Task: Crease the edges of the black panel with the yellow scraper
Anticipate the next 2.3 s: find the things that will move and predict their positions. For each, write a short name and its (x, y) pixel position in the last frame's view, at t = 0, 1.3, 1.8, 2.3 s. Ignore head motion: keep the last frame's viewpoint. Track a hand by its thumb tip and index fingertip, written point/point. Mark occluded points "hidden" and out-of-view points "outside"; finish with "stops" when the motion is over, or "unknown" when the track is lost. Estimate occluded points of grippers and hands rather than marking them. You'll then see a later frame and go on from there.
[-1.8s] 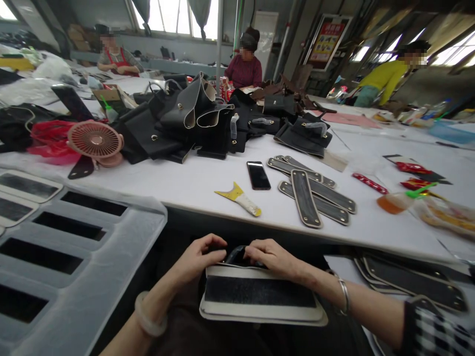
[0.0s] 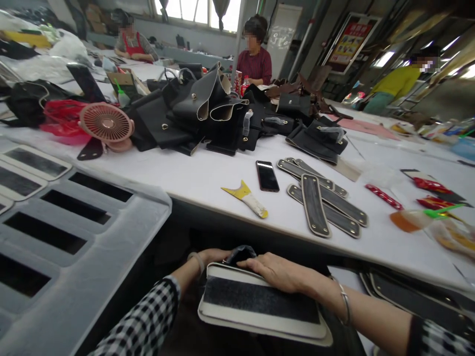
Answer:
right hand: (248, 263)/(237, 272) (230, 264)/(219, 260) (219, 262)/(207, 272) (227, 266)/(211, 256)

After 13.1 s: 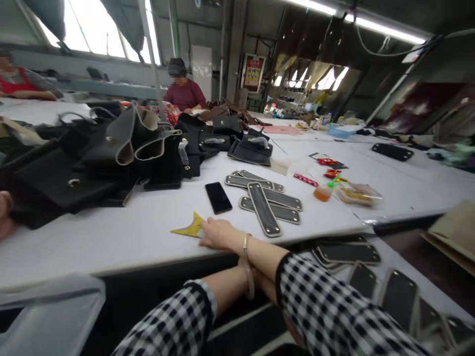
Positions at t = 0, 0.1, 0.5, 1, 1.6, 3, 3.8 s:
black bag with white-edged base panel: hidden (236, 339) (242, 342) (247, 336) (250, 334) stops
yellow scraper: (193, 228) (202, 223) (352, 319) outside outside outside (294, 355)
right hand: (201, 245)/(202, 232) (215, 239)/(212, 231) (348, 311)/(347, 324) outside (312, 352)/outside (303, 352)/outside (300, 350)/outside

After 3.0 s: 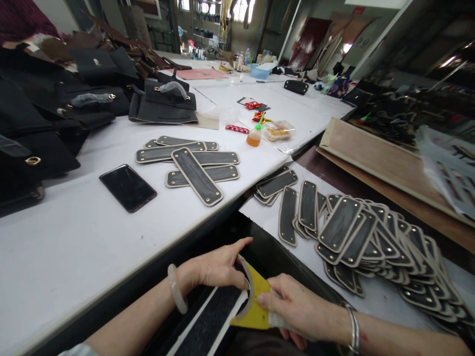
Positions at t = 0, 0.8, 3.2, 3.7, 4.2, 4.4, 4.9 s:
black bag with white-edged base panel: (210, 321) (209, 324) outside (198, 355) outside outside (202, 343)
yellow scraper: (256, 302) (252, 302) (251, 254) (255, 254) (260, 255) (262, 256) (239, 248)
left hand: (244, 291)/(251, 240) (240, 288)/(250, 234) (228, 270)/(232, 278) (226, 272)/(230, 284) (227, 271)/(231, 281) (226, 274)/(226, 264) (223, 272)/(213, 234)
right hand: (258, 296)/(264, 311) (255, 295)/(260, 310) (248, 262)/(234, 262) unknown

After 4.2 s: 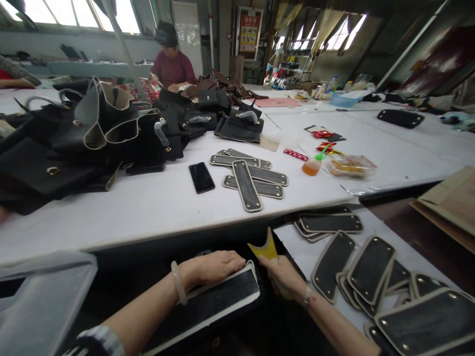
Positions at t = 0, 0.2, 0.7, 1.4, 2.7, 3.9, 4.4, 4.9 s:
black bag with white-edged base panel: (208, 307) (205, 308) (214, 298) (216, 298) (201, 308) hidden hidden (215, 299)
yellow scraper: (280, 274) (282, 275) (262, 255) (262, 261) (264, 300) hidden hidden (261, 249)
left hand: (247, 263)/(247, 276) (245, 264)/(247, 262) (243, 262)/(244, 232) (244, 262)/(249, 265) (246, 259)/(247, 273) unknown

